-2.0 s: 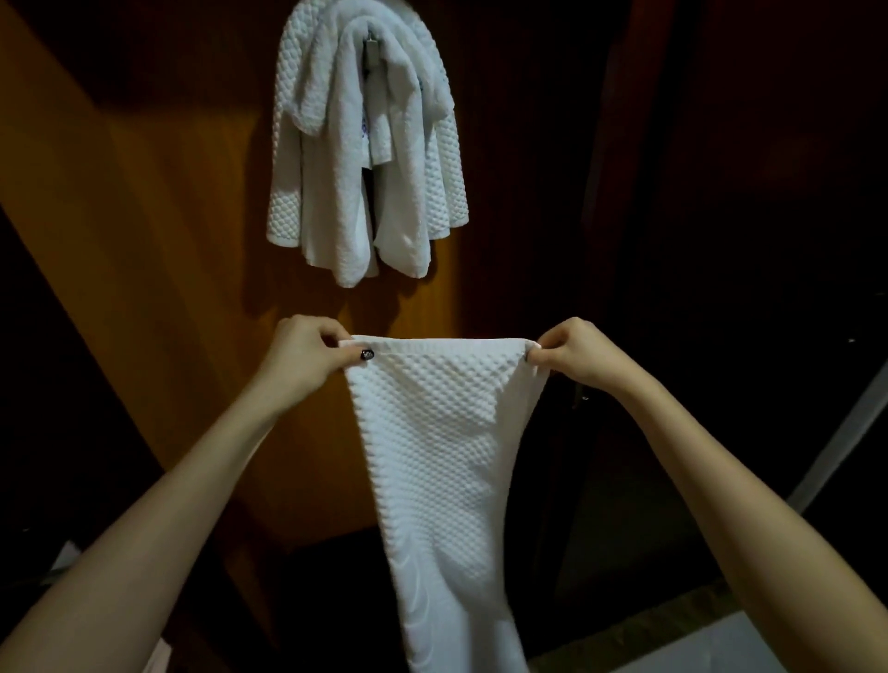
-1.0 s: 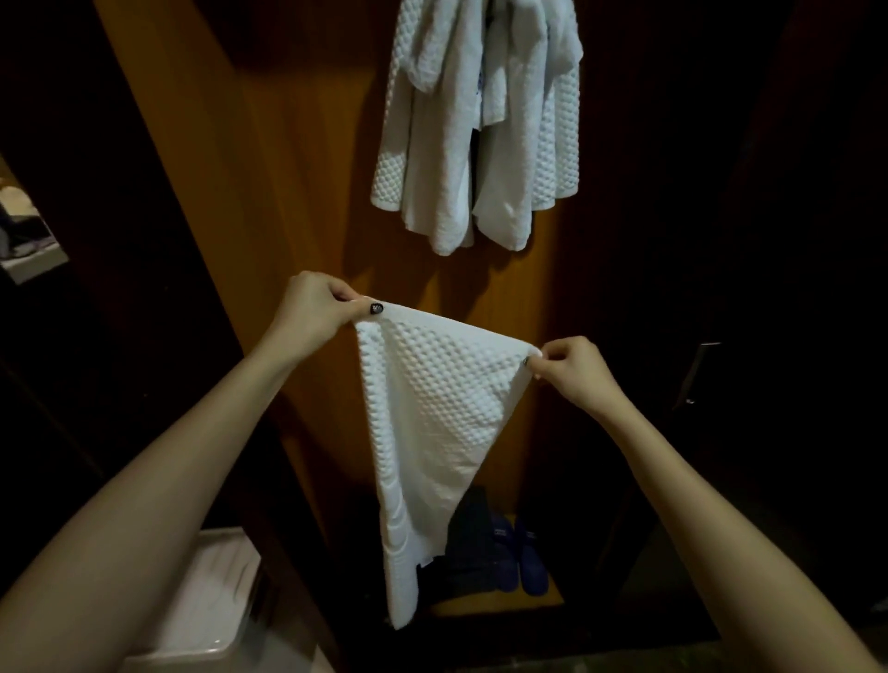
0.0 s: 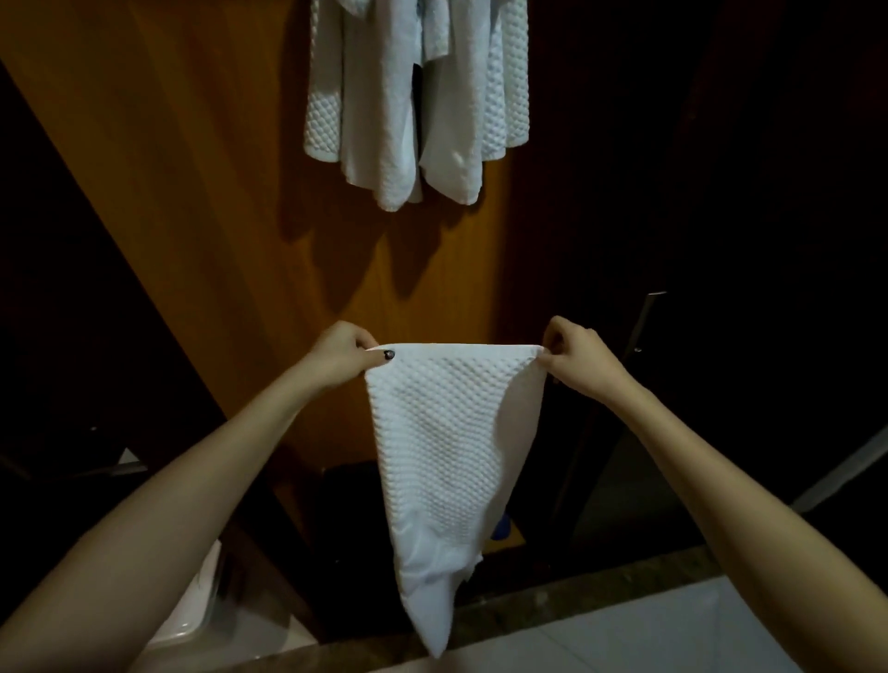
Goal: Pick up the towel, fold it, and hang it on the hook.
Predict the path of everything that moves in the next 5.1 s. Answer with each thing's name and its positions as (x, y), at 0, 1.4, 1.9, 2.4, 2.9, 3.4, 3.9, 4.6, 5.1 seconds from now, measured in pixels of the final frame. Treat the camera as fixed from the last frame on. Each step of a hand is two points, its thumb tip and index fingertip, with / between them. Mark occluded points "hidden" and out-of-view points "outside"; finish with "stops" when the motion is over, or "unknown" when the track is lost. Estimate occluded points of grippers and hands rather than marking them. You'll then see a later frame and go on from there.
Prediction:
white waffle-textured towel: (447, 472) (441, 450) (418, 443) (427, 403) (468, 384) (484, 362) (490, 341) (498, 343) (504, 300)
left hand: (390, 355)/(383, 365) (409, 306)/(419, 288) (403, 278)/(413, 268) (418, 281)/(418, 271) (418, 191)/(419, 172) (425, 185)/(412, 167) (454, 356)/(442, 342) (478, 348)/(451, 366) (461, 329)/(444, 333)
right hand: (540, 352)/(541, 349) (422, 310)/(431, 303) (409, 301)/(424, 291) (450, 254)/(471, 252) (479, 257)/(495, 192) (504, 237)/(488, 200) (515, 211)/(515, 171) (531, 176)/(532, 116) (555, 135)/(565, 63)

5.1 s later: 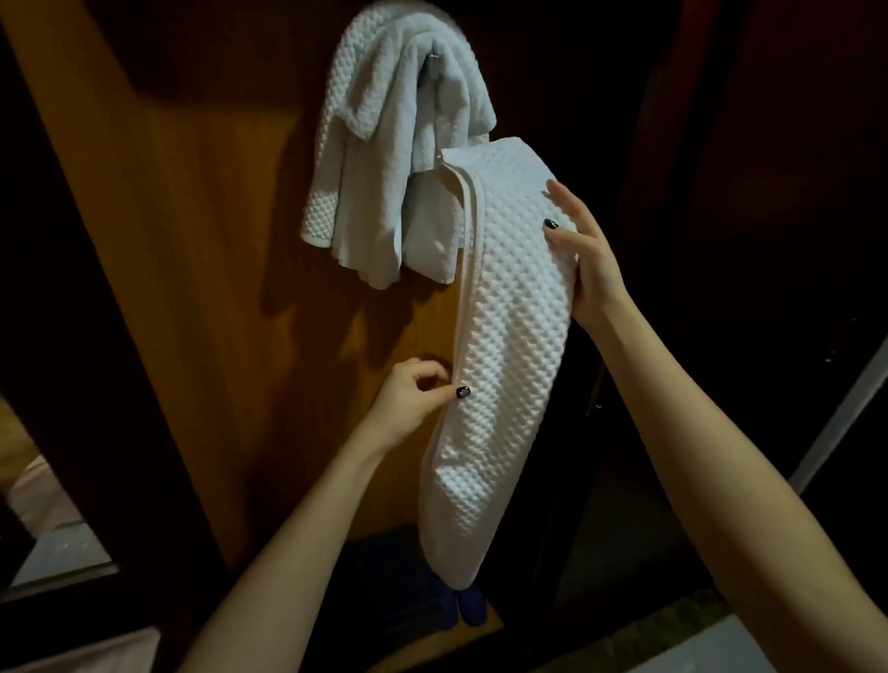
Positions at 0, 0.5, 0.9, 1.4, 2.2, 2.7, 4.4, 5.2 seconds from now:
white waffle-textured towel: (506, 361) (519, 362) (506, 374) (494, 343) (531, 339) (481, 326) (401, 27) (423, 1)
left hand: (467, 388)/(454, 392) (474, 377)/(458, 388) (455, 394)/(467, 373) (448, 429)/(435, 415) (496, 438)/(493, 416) (411, 364)/(405, 362) (341, 76)/(354, 96) (375, 24)/(382, 10)
right hand: (539, 234)/(544, 186) (558, 218)/(563, 171) (564, 217)/(574, 179) (551, 195)/(558, 159) (567, 192)/(574, 152) (615, 186)/(618, 152) (513, 123)/(493, 156) (481, 44)/(480, 58)

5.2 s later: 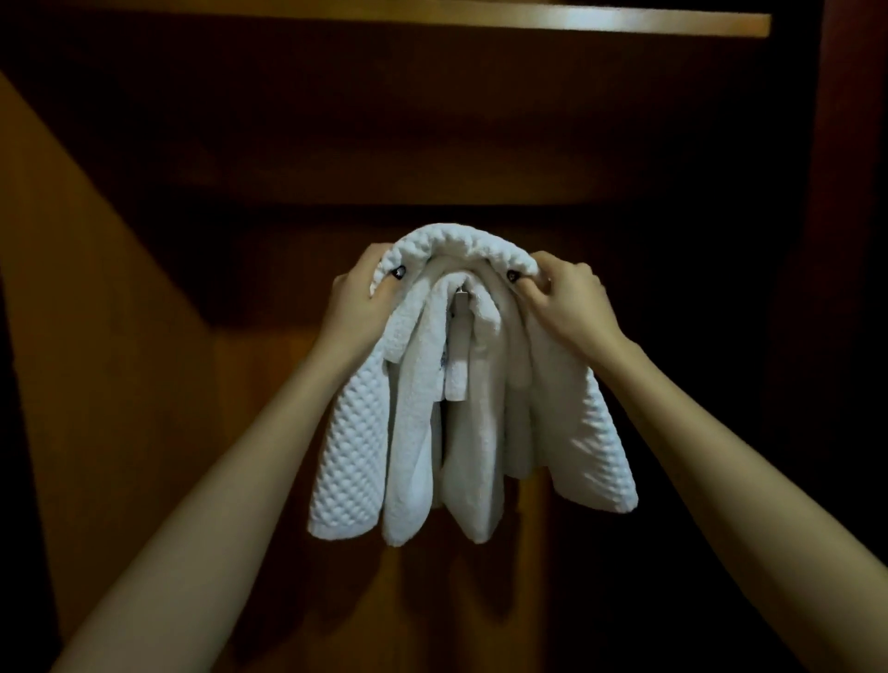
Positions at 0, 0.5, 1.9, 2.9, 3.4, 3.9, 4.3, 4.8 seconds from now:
white waffle-textured towel: (451, 243) (462, 261) hidden hidden hidden hidden hidden hidden
left hand: (395, 270)/(406, 255) (411, 366)/(380, 318) unknown
right hand: (522, 273)/(525, 284) (512, 375)/(523, 322) unknown

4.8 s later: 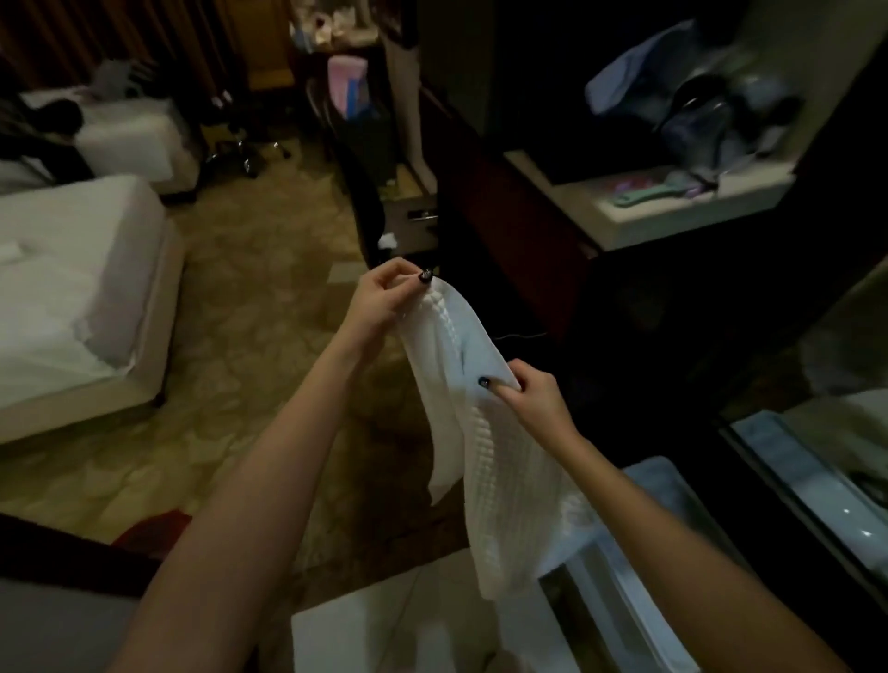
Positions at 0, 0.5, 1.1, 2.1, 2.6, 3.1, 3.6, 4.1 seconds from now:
white towel with embossed emblem: (499, 458) (545, 555) hidden hidden hidden hidden hidden hidden
left hand: (427, 281)/(424, 287) (562, 325)/(553, 342) outside unknown
right hand: (484, 380)/(496, 388) (692, 572)/(684, 584) unknown

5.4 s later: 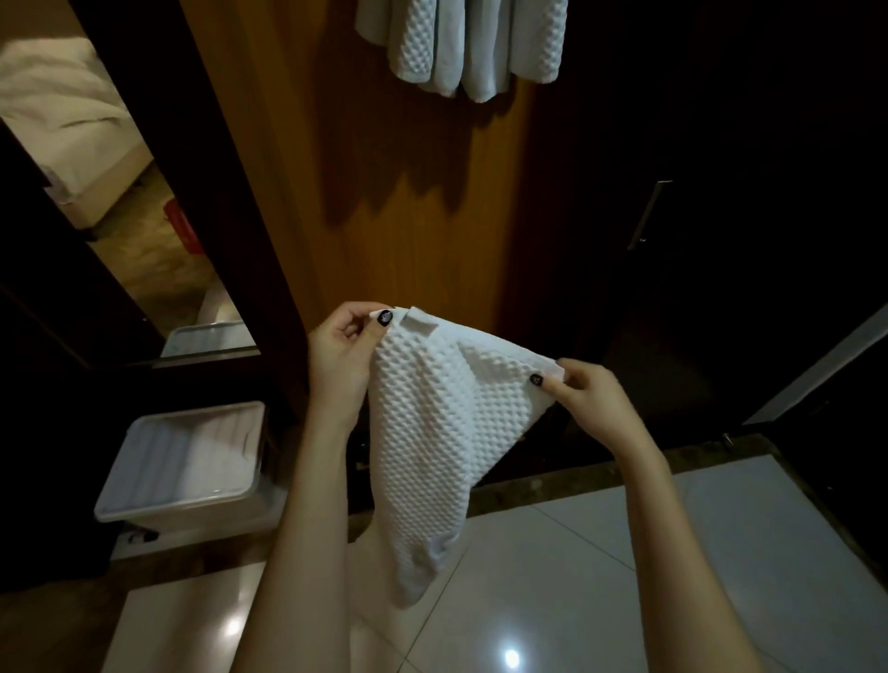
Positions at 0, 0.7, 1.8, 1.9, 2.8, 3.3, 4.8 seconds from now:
white towel with embossed emblem: (437, 430) (476, 424) (478, 441) (483, 432) (471, 430) (468, 410) (518, 326)
left hand: (385, 314)/(388, 310) (391, 349)/(392, 328) (453, 350)/(459, 346) (459, 340)/(464, 337) (465, 308)/(476, 299) (464, 295)/(460, 271) (525, 130)/(513, 58)
right hand: (535, 372)/(549, 396) (565, 353)/(571, 376) (520, 376)/(501, 363) (510, 375)/(496, 363) (482, 309)/(484, 314) (529, 296)/(531, 285) (567, 205)/(570, 164)

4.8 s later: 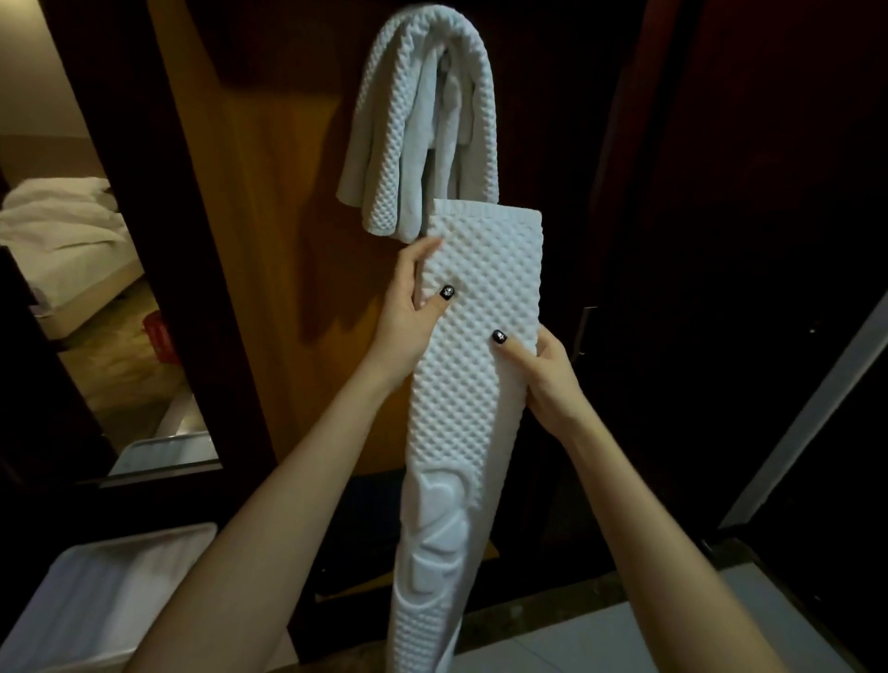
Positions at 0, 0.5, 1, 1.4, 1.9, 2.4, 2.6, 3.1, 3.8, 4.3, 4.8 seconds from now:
white towel with embossed emblem: (458, 437) (465, 438) (476, 426) (481, 416) (475, 422) (456, 421) (454, 436) (489, 421) (492, 416) (494, 381) (503, 394)
left hand: (453, 287)/(441, 243) (422, 352)/(407, 341) (431, 335)/(446, 349) (442, 340)/(449, 333) (457, 322)/(463, 315) (454, 260)/(449, 262) (433, 281)/(427, 284) (434, 398)/(439, 393) (430, 431)/(442, 418) (452, 461)/(438, 486) (440, 524)/(436, 471)
right hand: (491, 338)/(491, 308) (482, 330)/(479, 304) (501, 307)/(506, 284) (520, 295)/(522, 270) (512, 281)/(515, 265) (489, 325)/(520, 258) (491, 302)/(502, 261) (515, 286)/(517, 243) (546, 274)/(551, 246) (545, 246)/(556, 219) (593, 264)/(605, 244)

